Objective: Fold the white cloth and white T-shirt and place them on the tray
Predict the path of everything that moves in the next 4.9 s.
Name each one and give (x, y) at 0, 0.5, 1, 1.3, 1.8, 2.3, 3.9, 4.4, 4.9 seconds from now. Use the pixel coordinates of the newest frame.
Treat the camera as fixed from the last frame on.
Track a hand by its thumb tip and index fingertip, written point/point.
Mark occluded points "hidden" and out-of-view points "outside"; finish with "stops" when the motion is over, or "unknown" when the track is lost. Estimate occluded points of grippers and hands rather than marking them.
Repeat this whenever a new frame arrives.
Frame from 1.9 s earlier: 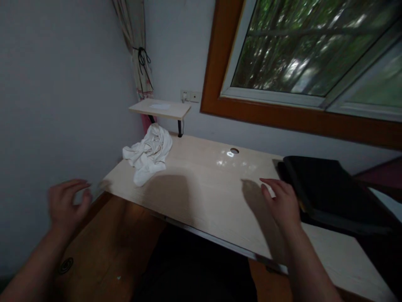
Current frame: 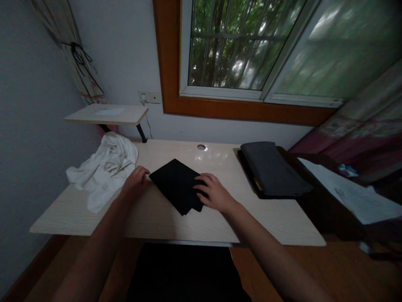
black T-shirt with white logo: (178, 185) (173, 179) (188, 175) (187, 176) (181, 180) (181, 181) (186, 174) (179, 175) (178, 173)
left hand: (144, 179)/(150, 175) (147, 179)/(154, 177) (162, 186)/(167, 179) (166, 188)/(169, 180) (148, 172)/(150, 169) (149, 170)/(145, 167) (137, 176)/(140, 170) (149, 179)/(155, 174) (162, 185)/(170, 182)
right hand: (198, 194)/(193, 188) (180, 191)/(174, 186) (216, 168)/(222, 158) (205, 175)/(202, 170) (198, 182)/(196, 172) (211, 168)/(208, 171) (227, 172)/(233, 167) (206, 179)/(201, 178) (191, 187)/(193, 186)

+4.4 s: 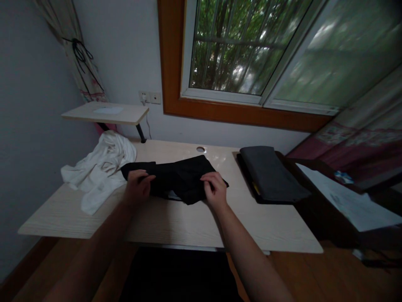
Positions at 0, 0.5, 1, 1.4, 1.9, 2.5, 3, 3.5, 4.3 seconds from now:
black T-shirt with white logo: (177, 178) (177, 175) (177, 181) (177, 182) (179, 188) (179, 189) (179, 187) (180, 183) (179, 184)
left hand: (147, 181)/(153, 176) (160, 187)/(168, 184) (125, 173)/(129, 166) (131, 177)/(136, 180) (148, 185)/(154, 185) (151, 183)/(154, 184) (147, 178)/(152, 172) (137, 173)/(123, 156) (156, 181)/(160, 181)
right hand: (205, 182)/(200, 181) (189, 190)/(192, 189) unknown

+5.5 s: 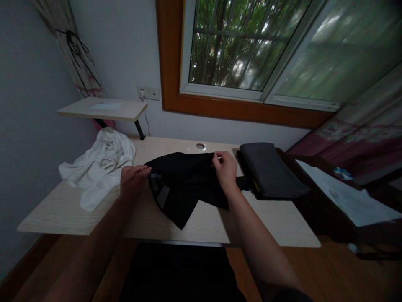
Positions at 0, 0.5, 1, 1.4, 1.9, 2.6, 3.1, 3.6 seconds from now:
black T-shirt with white logo: (187, 180) (196, 177) (203, 174) (202, 175) (197, 182) (196, 183) (190, 184) (184, 188)
left hand: (147, 173)/(150, 170) (151, 176)/(155, 170) (154, 177)/(158, 172) (170, 192)/(176, 183) (151, 178)/(153, 177) (137, 167)/(132, 165) (136, 167)/(128, 163) (172, 194)/(164, 165)

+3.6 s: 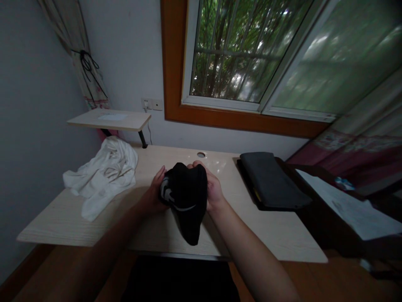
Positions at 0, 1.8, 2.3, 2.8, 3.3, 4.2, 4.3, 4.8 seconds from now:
black T-shirt with white logo: (187, 197) (108, 153) (109, 158) stops
gray trousers: (271, 180) (271, 180) (271, 180) (271, 180) (271, 180) (275, 179) (275, 179) (265, 174)
left hand: (174, 203)/(166, 174) (118, 169)/(117, 162) (156, 173)/(160, 170) (164, 182)/(171, 180) (161, 181)/(166, 179) stops

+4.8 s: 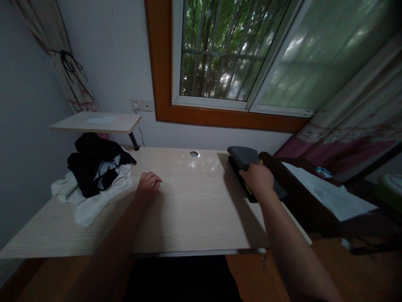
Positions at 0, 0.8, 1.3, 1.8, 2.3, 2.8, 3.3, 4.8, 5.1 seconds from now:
gray trousers: (252, 168) (182, 182) (178, 182) (170, 180) (175, 177) (191, 176) (193, 177) (206, 174) (207, 174)
left hand: (156, 182)/(161, 183) (149, 178)/(151, 173) (159, 181)/(162, 173) (155, 178)/(154, 169) (165, 188)/(165, 172) (161, 183)/(167, 176) (161, 181)/(164, 174) (165, 186)/(166, 178) (165, 189)/(172, 183)
right hand: (242, 171)/(248, 170) (199, 182)/(198, 176) (195, 191)/(190, 185) (177, 196)/(176, 186) (173, 202)/(167, 191) (228, 179)/(228, 176) (181, 207)/(179, 193) unknown

